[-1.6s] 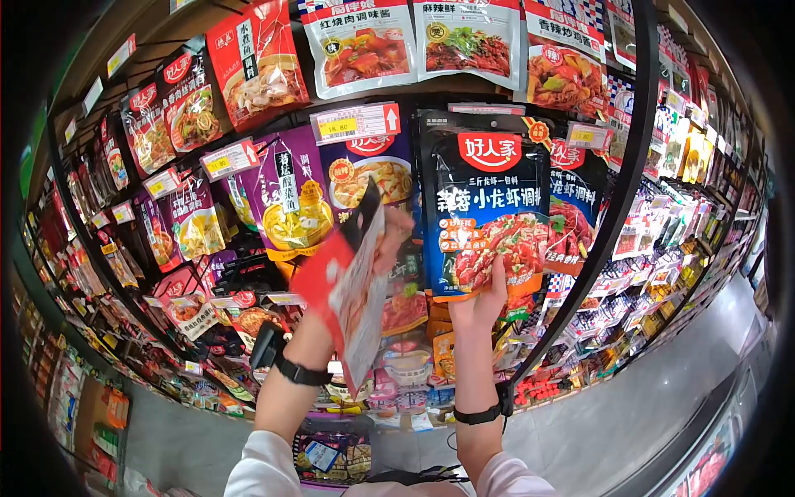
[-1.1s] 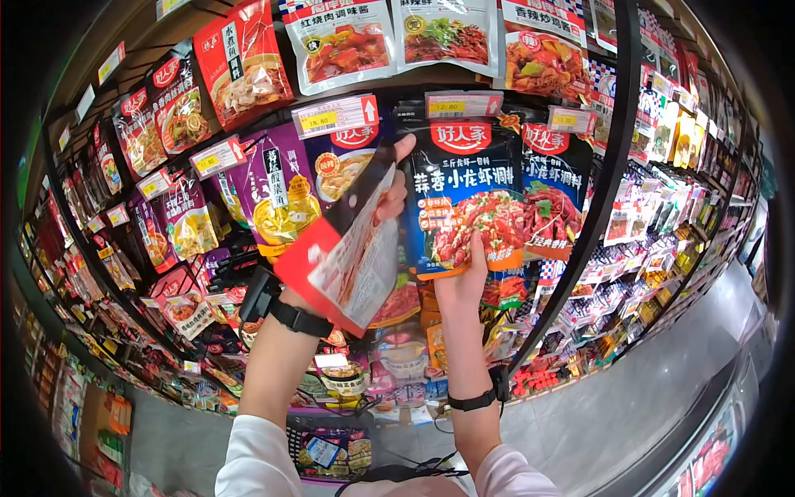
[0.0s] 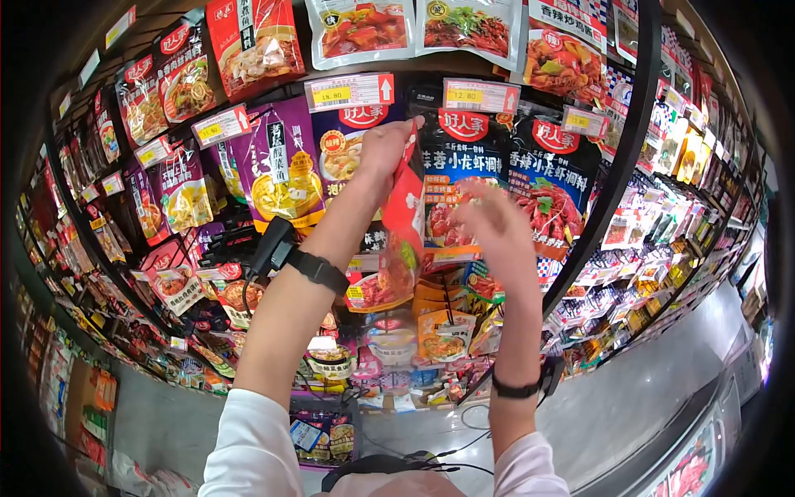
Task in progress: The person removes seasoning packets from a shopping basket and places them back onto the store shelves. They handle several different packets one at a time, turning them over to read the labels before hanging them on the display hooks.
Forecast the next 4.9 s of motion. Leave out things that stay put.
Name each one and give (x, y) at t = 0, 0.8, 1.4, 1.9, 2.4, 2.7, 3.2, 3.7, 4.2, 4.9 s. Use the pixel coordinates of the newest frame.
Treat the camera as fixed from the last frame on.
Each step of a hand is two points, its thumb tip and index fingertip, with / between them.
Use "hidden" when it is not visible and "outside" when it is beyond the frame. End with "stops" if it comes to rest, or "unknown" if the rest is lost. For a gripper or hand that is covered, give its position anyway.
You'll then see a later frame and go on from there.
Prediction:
blue garlic crayfish seasoning packet: (462, 176) (466, 167) (467, 170) (464, 172) (464, 172) (457, 164) (452, 163) (446, 159) (447, 166) (447, 166)
red and black spicy crayfish seasoning packet: (404, 209) (401, 218) (418, 211) (415, 212) (425, 211) (427, 210) (422, 230) (383, 238) (348, 279) (473, 250)
left hand: (420, 119)/(424, 128) (425, 116)/(429, 137) (418, 115)/(413, 128) (417, 120)/(400, 121) (419, 120)/(415, 127) (416, 122)/(410, 128) (416, 149)/(407, 145) (374, 144)/(385, 146) (360, 143)/(375, 145) (435, 262)/(434, 250)
right hand: (463, 211)/(465, 188) (486, 101)/(492, 94) (484, 96)/(491, 93) (477, 106)/(484, 99) (473, 100)/(490, 92) (456, 123)/(487, 103) (426, 150)/(462, 110) (422, 141)/(456, 108) (427, 235)/(424, 196) (487, 275)/(482, 273)

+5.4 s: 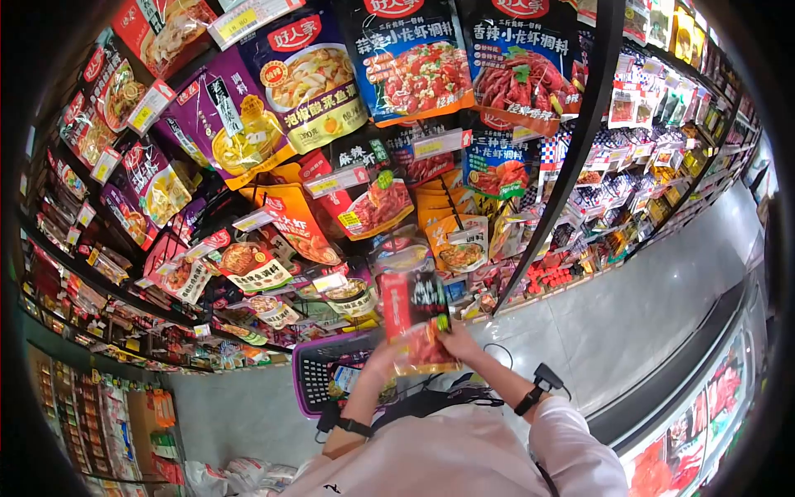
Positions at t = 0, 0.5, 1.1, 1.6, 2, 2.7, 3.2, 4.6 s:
red and black spicy crayfish seasoning packet: (416, 321) (418, 326) (364, 263) (343, 247) (353, 251) (354, 232) (357, 229) hidden
left hand: (407, 339)/(411, 335) (405, 351)/(409, 345) (353, 288)/(354, 281) (342, 274)/(343, 266) (350, 272)/(351, 266) (347, 257)/(350, 252) (347, 255)/(351, 249) (398, 426)/(397, 427)
right hand: (435, 331)/(435, 322) (439, 334)/(437, 328) (380, 233)/(376, 209) (343, 194)/(325, 180) (387, 215)/(387, 204) (356, 189)/(361, 179) (359, 174)/(365, 173) (434, 387)/(432, 381)

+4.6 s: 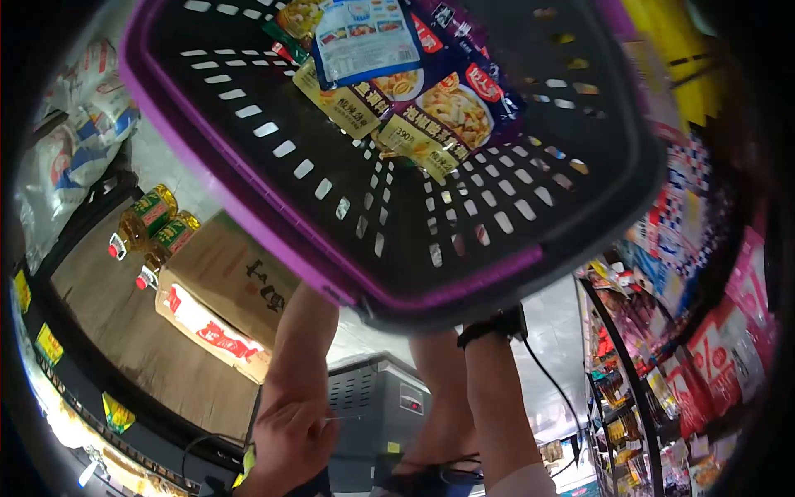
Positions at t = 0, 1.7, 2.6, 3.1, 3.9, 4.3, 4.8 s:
left hand: (335, 427)/(326, 420) outside unknown
right hand: (453, 263)/(465, 248) (507, 438)/(513, 414) unknown

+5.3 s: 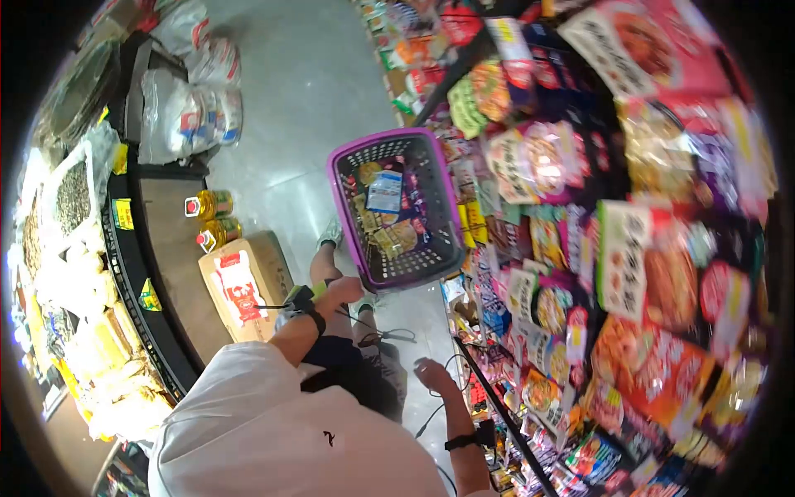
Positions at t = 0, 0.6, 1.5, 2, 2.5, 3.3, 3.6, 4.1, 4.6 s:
blue garlic crayfish seasoning packet: (385, 191) (385, 191) (384, 191) (385, 190) (386, 190) (384, 211) (398, 222) (387, 223) (395, 218)
navy and yellow pickled fish seasoning packets: (400, 236) (400, 236) (404, 227) (401, 223) (401, 227) (406, 235) (419, 226) (412, 211) (435, 189)
left hand: (362, 296)/(357, 294) (373, 197)/(374, 197) (394, 208)/(394, 182) (398, 210)/(393, 186) (391, 201)/(393, 193) (381, 199)/(379, 190) (385, 219)/(383, 214) (371, 229)/(370, 226) (360, 212)/(382, 201)
right hand: (415, 370)/(417, 364) (401, 223)/(402, 225) (387, 223)/(387, 222) (395, 228)/(399, 229) (395, 240)/(396, 242) (406, 236)/(406, 242) (408, 228)/(406, 228) (402, 221)/(406, 219) (427, 204)/(433, 193)

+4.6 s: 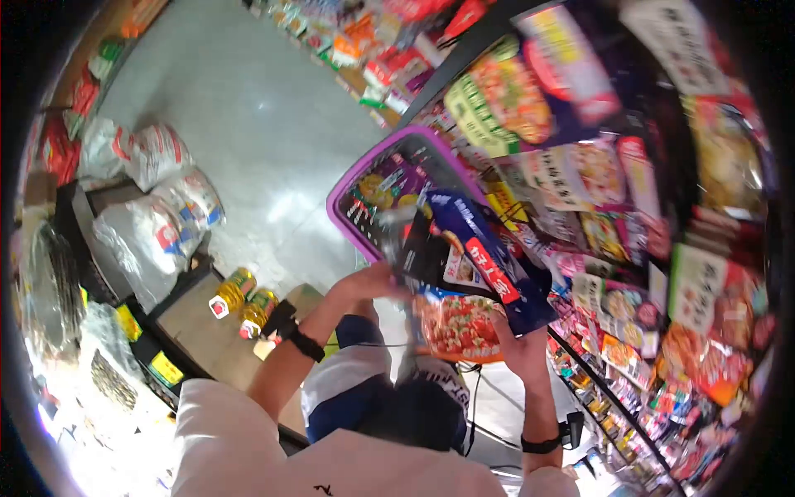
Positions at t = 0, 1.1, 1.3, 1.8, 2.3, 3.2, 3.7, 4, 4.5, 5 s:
blue garlic crayfish seasoning packet: (447, 292) (584, 476) (596, 467) (595, 459) (596, 491) (574, 463) (551, 449) (561, 459) (562, 448) (502, 461)
navy and yellow pickled fish seasoning packets: (487, 261) (646, 492) (654, 489) outside outside hidden hidden outside (611, 476) (583, 397)
left hand: (406, 299)/(424, 274) (569, 474)/(570, 457) (580, 468)/(582, 450) (587, 461)/(597, 437) (587, 495)/(610, 466) (560, 466)/(578, 445) (548, 442)/(552, 429) (557, 452)/(560, 443) (558, 448)/(563, 432) (479, 466)/(498, 443)
right hand: (495, 309)/(496, 290) outside/(642, 472) (640, 493)/(653, 474) outside outside unknown

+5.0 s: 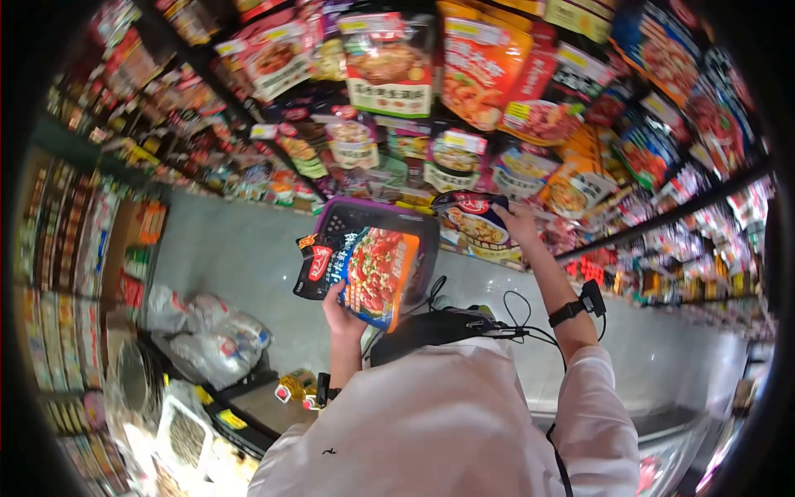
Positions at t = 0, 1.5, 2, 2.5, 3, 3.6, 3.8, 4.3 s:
blue garlic crayfish seasoning packet: (360, 273) (266, 212) (259, 210) (251, 218) (249, 214) (245, 210) (247, 211) (255, 213)
navy and yellow pickled fish seasoning packets: (478, 224) (275, 185) (272, 176) (242, 193) (242, 188) (240, 180) (247, 181) (247, 183)
left hand: (341, 282)/(355, 266) (261, 220)/(259, 211) (255, 206)/(255, 197) (246, 220)/(248, 212) (243, 212)/(245, 210) (240, 208)/(238, 199) (242, 209)/(240, 200) (247, 212)/(249, 206)
right hand: (495, 205)/(493, 207) (281, 164)/(288, 162) (273, 174)/(276, 168) (250, 186)/(251, 182) (249, 181)/(253, 175) (244, 179)/(246, 176) (253, 180)/(255, 178) (251, 180)/(251, 180)

